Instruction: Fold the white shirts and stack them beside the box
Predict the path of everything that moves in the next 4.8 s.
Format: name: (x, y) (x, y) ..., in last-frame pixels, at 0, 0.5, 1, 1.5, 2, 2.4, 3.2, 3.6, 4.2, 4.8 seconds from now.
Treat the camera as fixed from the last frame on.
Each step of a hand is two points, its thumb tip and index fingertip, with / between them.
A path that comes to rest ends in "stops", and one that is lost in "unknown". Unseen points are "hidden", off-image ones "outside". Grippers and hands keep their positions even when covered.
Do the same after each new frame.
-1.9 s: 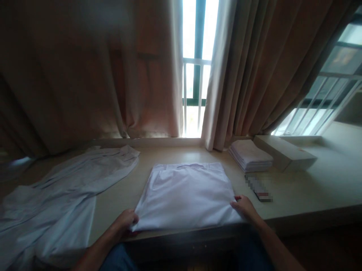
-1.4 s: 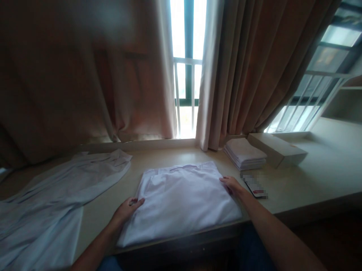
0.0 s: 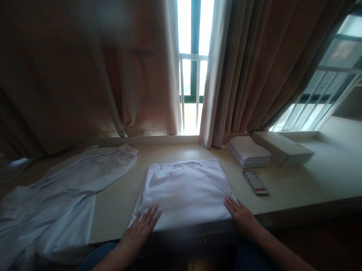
white shirt: (183, 194) (185, 200) (186, 204) (186, 202) (185, 197) (185, 201) (185, 184) (183, 188) (181, 187) (183, 184)
left hand: (143, 231)/(161, 214) (135, 243)/(151, 221) (165, 194)/(160, 182) (162, 183)/(158, 175) (155, 211)/(159, 191) (126, 238)/(144, 231) unknown
right hand: (239, 219)/(224, 204) (241, 229)/(229, 212) (215, 187)/(217, 176) (212, 187)/(213, 175) (220, 203)/(219, 182) (245, 225)/(234, 222) (219, 163)/(219, 168) (221, 173)/(222, 168) (227, 181)/(228, 169) (208, 183)/(206, 174)

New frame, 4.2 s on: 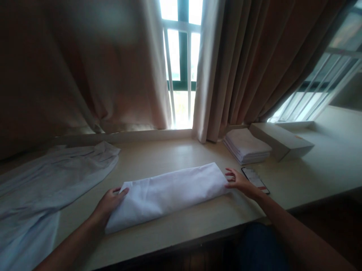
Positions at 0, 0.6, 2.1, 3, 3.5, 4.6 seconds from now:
white shirt: (171, 194) (173, 192) (183, 193) (179, 193) (182, 191) (183, 190)
left hand: (128, 189)/(122, 190) (154, 197)/(153, 186) (139, 188)/(134, 191) (172, 192)/(168, 179) (159, 195)/(147, 182) (160, 188)/(147, 177)
right hand: (226, 184)/(226, 169) (204, 190)/(201, 177) (216, 192)/(225, 179) (191, 183)/(194, 171) (212, 173)/(217, 165) (211, 172)/(219, 163)

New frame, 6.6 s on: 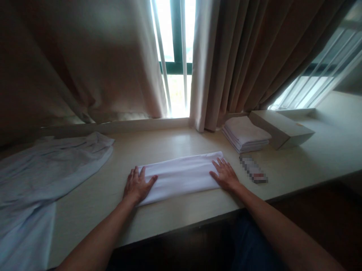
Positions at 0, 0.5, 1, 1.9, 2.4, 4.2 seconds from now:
white shirt: (180, 177) (178, 179) (175, 183) (179, 214) (178, 193) (182, 193)
left hand: (155, 178)/(144, 168) (181, 210)/(180, 190) (164, 215)/(156, 196) (95, 239)/(102, 225) (133, 184)/(129, 179) (201, 197)/(198, 180)
right hand: (211, 173)/(213, 161) (210, 174)/(213, 163) (211, 178)/(214, 164) (248, 197)/(242, 187) (224, 167)/(225, 162) (222, 160)/(226, 165)

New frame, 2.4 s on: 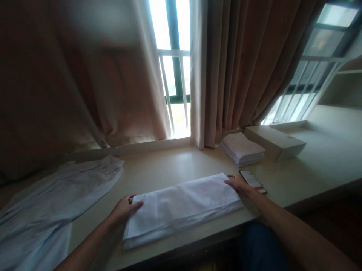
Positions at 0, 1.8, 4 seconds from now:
left hand: (143, 199)/(140, 196) (204, 210)/(201, 193) (193, 211)/(190, 196)

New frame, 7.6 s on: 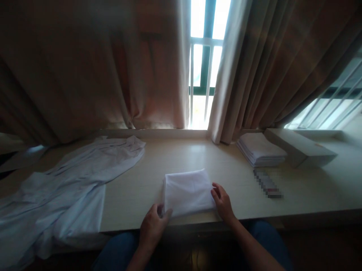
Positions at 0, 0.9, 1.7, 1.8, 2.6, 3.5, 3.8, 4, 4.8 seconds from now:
white shirt: (189, 193) (189, 191) (191, 190) (192, 191) (190, 186) (198, 193) stops
left hand: (170, 208)/(164, 208) (184, 188)/(180, 176) (184, 189)/(185, 176) (184, 189)/(185, 176) (186, 188)/(181, 177) (206, 165)/(200, 171) (203, 167)/(199, 171) (204, 167)/(201, 167) (206, 180)/(208, 170)
right hand: (214, 191)/(213, 184) (216, 181)/(214, 178) (207, 164)/(208, 170) (207, 164)/(209, 170) (207, 189)/(211, 188) (221, 179)/(219, 178) (220, 183)/(219, 180) (219, 181)/(219, 176) (209, 185)/(210, 174)

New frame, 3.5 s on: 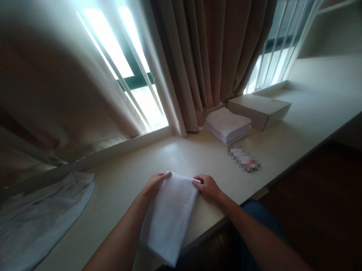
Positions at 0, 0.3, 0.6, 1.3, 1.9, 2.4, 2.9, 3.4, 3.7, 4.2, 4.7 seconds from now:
white shirt: (171, 215) (174, 215) (172, 216) (170, 216) (170, 216) (170, 217) (170, 216) (166, 217) (166, 216) (169, 222) (143, 243)
left hand: (172, 173)/(171, 180) (173, 175)/(170, 181) (172, 176)/(170, 177) (179, 191)/(178, 177) (179, 191)/(177, 177) (178, 191)/(175, 177) (161, 225)/(153, 206) (158, 227)/(152, 208) (157, 226)/(151, 208) (155, 244)/(150, 224) (118, 267)/(117, 243)
right hand: (194, 183)/(192, 181) (195, 186)/(194, 182) (193, 185)/(192, 179) (182, 197)/(180, 183) (185, 206)/(188, 188) (185, 209)/(190, 190) (186, 210)/(189, 191) (167, 244)/(162, 218) (162, 265)/(155, 230) (172, 258)/(158, 247) (166, 239)/(157, 234)

